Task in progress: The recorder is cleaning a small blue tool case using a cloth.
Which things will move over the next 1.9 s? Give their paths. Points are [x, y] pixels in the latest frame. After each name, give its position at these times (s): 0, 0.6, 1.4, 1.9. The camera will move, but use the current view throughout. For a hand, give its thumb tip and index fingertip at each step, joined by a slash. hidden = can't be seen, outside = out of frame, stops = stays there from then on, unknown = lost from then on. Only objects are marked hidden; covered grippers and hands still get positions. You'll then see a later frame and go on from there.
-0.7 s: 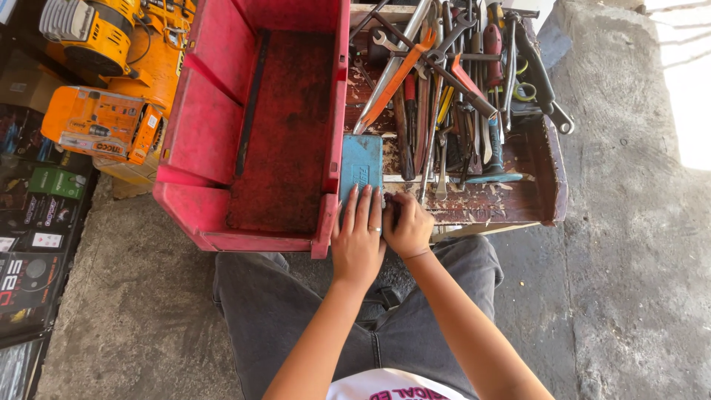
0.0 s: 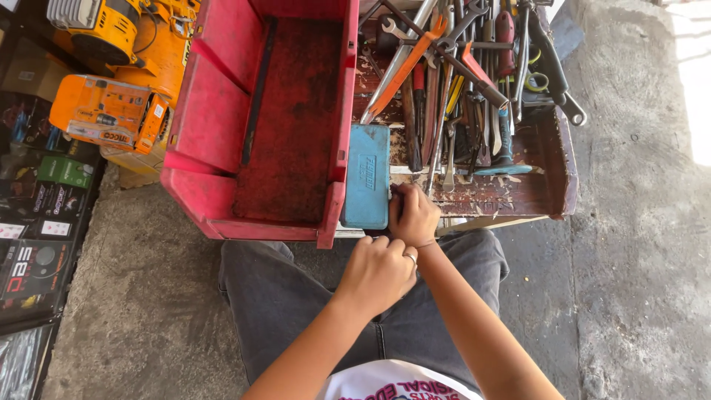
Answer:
dark maroon cloth: [394, 214] [394, 215] [413, 221] [446, 225]
left hand: [412, 267]/[402, 266] [382, 252]/[376, 264] [387, 240]/[387, 251] [386, 211]/[397, 185]
right hand: [394, 195]/[396, 192] [393, 195]/[398, 191] [413, 192]/[433, 176] [448, 179]/[449, 173]

